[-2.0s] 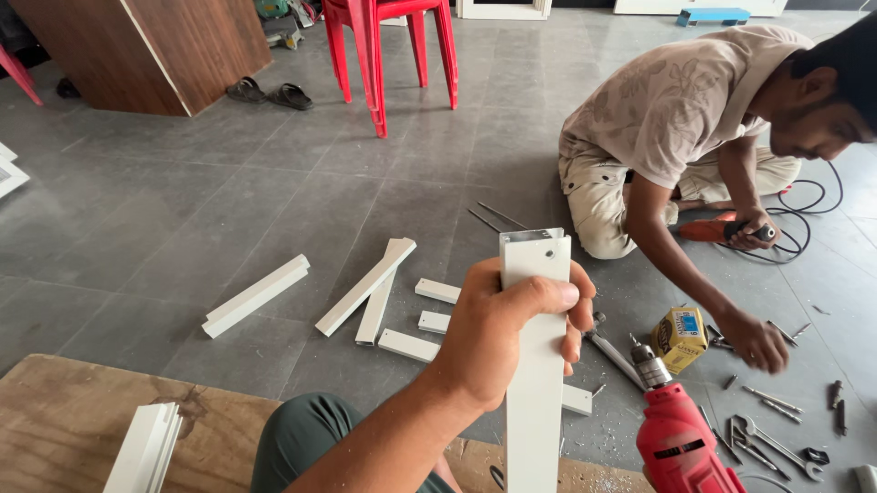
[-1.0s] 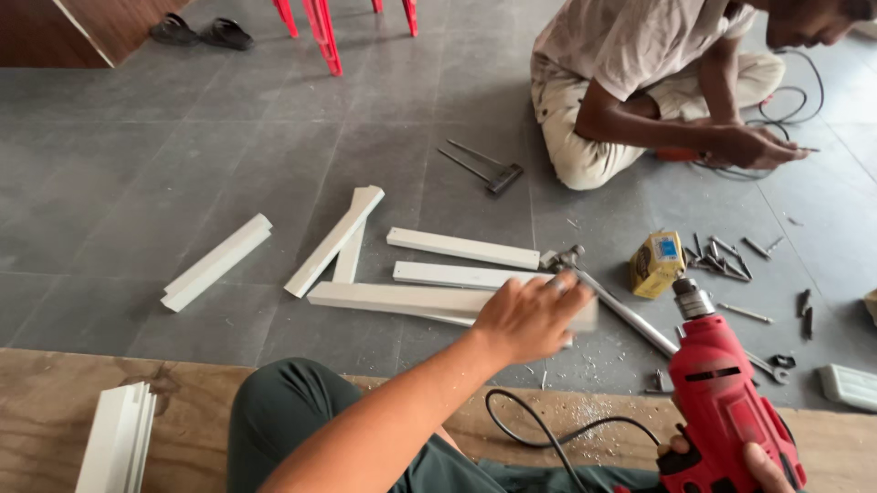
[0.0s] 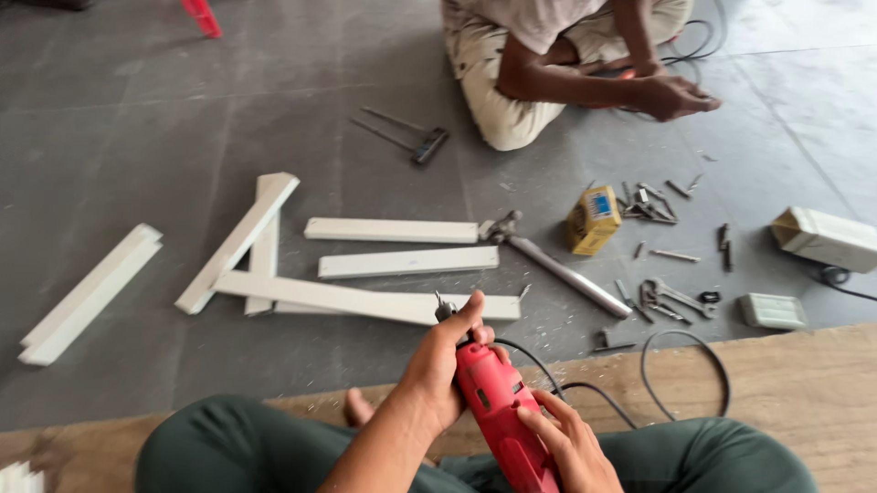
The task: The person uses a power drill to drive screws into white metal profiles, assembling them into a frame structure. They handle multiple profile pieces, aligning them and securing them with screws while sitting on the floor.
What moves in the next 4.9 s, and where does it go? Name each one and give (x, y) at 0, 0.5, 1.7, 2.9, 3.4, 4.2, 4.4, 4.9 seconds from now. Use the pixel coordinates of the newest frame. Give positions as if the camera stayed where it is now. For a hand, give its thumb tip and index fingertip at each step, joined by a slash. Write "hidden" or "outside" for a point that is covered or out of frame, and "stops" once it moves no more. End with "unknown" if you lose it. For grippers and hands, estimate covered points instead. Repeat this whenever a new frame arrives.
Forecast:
red power drill: (504, 411) (458, 432) (454, 422) (461, 416) (463, 414) (470, 414) stops
thin drill bit: (523, 292) (523, 292) (523, 292) (523, 292) (522, 294) (432, 320) stops
left hand: (472, 294)/(471, 334) (434, 325)/(428, 356) (444, 331)/(438, 350) (447, 341)/(444, 351) (452, 339)/(446, 356) (468, 344)/(458, 359) (469, 345)/(463, 357) (469, 345)/(464, 353)
right hand: (527, 458)/(530, 407) outside/(487, 406) outside/(475, 386) (505, 279)/(521, 296) (524, 287)/(514, 274) (417, 303)/(415, 308) (419, 314)/(420, 317) (416, 306)/(421, 310)

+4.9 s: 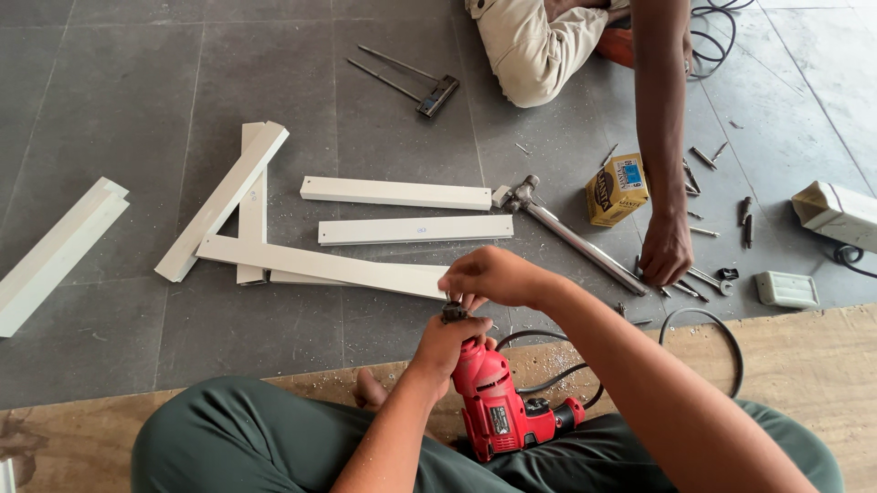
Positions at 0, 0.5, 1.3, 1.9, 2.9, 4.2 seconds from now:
thin drill bit: (449, 297) (427, 281) (412, 281) (414, 283) hidden hidden
left hand: (486, 322)/(479, 331) (472, 302)/(460, 320) (461, 303)/(448, 319) (462, 305)/(448, 320) (400, 276)/(429, 288) (451, 293)/(438, 306)
right hand: (436, 284)/(438, 286) (532, 449)/(522, 366) (530, 426)/(534, 386) (528, 421)/(536, 388) (528, 412)/(527, 367) (522, 434)/(526, 394)

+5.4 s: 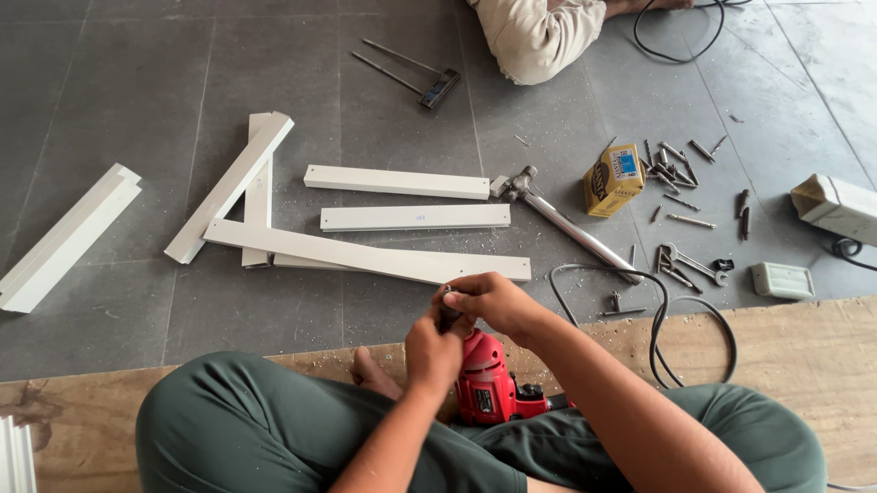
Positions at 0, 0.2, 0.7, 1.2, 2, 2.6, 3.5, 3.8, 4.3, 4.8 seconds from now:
red power drill: (484, 377) (484, 375) (487, 362) (487, 373) (490, 372) (498, 361) (483, 306) (461, 345) stops
thin drill bit: hidden hidden hidden hidden hidden hidden (423, 226) (414, 237) (398, 257) (396, 258)
left hand: (473, 310)/(460, 295) (478, 310)/(465, 299) (474, 296)/(480, 288) (483, 305)/(467, 302) (497, 315)/(490, 304) (509, 323)/(507, 310) (463, 236)/(455, 259) (440, 263)/(431, 280) (443, 273)/(436, 286) (441, 272)/(434, 284)
right hand: (430, 293)/(421, 297) (430, 293)/(417, 293) (439, 275)/(422, 283) (409, 288)/(439, 297) (431, 287)/(465, 290) (457, 282)/(479, 286) (529, 363)/(519, 295) (515, 379)/(496, 323) (518, 380)/(517, 352) (512, 377)/(502, 328)

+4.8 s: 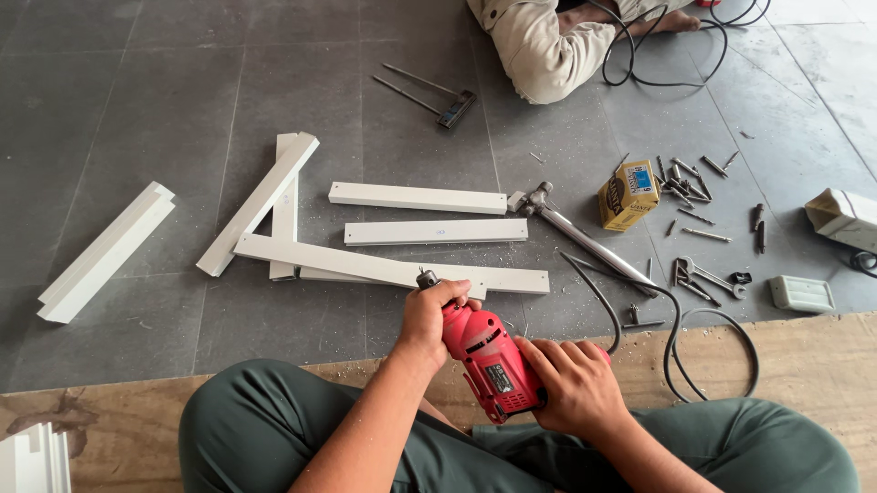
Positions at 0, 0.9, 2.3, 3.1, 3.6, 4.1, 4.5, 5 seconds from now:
red power drill: (488, 357) (490, 352) (483, 359) (485, 356) (480, 363) (480, 368) (485, 368) (504, 378)
thin drill bit: (421, 270) hidden hidden (420, 262) (411, 277) (415, 276) (425, 277) (458, 292)
left hand: (464, 283)/(457, 295) (422, 257)/(442, 263) (403, 251)/(422, 263) (460, 273)/(455, 292) (457, 293)/(450, 303) (459, 295)/(451, 303) (468, 299)/(462, 307) (497, 314)/(492, 328)
right hand: (535, 388)/(524, 338) (536, 386)/(530, 342) (539, 388)/(536, 366) (539, 387)/(534, 357) (537, 398)/(534, 370) (532, 410)/(532, 379) (524, 416)/(529, 376) (616, 315)/(630, 294)

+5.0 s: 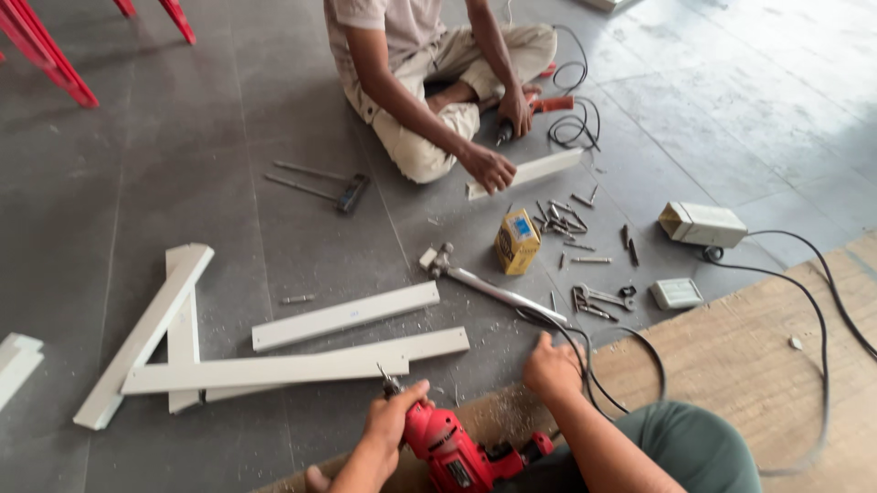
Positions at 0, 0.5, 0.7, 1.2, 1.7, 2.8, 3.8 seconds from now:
thin drill bit: (382, 371) (395, 360) (396, 358) (377, 379) (377, 375) (389, 363) (395, 360)
metal chuck key: hidden hidden hidden (406, 389) (414, 381) (447, 373) (411, 388)
left hand: (424, 383)/(424, 399) (421, 379)/(429, 377) (427, 380)/(430, 387) (410, 398)/(408, 411) (412, 396)/(404, 405) (418, 390)/(421, 386) (421, 390)/(425, 389)
right hand: (535, 354)/(542, 330) (465, 351)/(467, 343) (442, 361)/(442, 351) (406, 398)/(391, 385) (424, 379)/(421, 371) (444, 373)/(435, 365) (417, 379)/(411, 370)

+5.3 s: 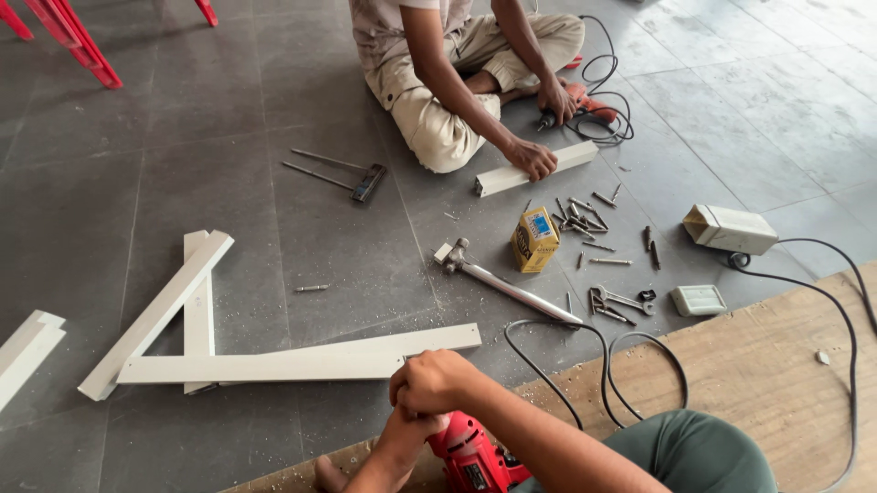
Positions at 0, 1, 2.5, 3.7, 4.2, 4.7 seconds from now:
red power drill: (469, 455) (459, 470) (425, 464) (454, 357) (462, 364) (553, 322)
notched white metal profile: hidden hidden outside outside outside (177, 417)
left hand: (443, 419)/(439, 387) (433, 405)/(434, 383) (371, 376)/(376, 386) outside outside (114, 492)/(113, 433)
right hand: (406, 401)/(399, 401) (407, 392)/(393, 393) (478, 478)/(432, 445) (481, 394)/(466, 331) (487, 405)/(476, 338) (574, 367)/(571, 302)

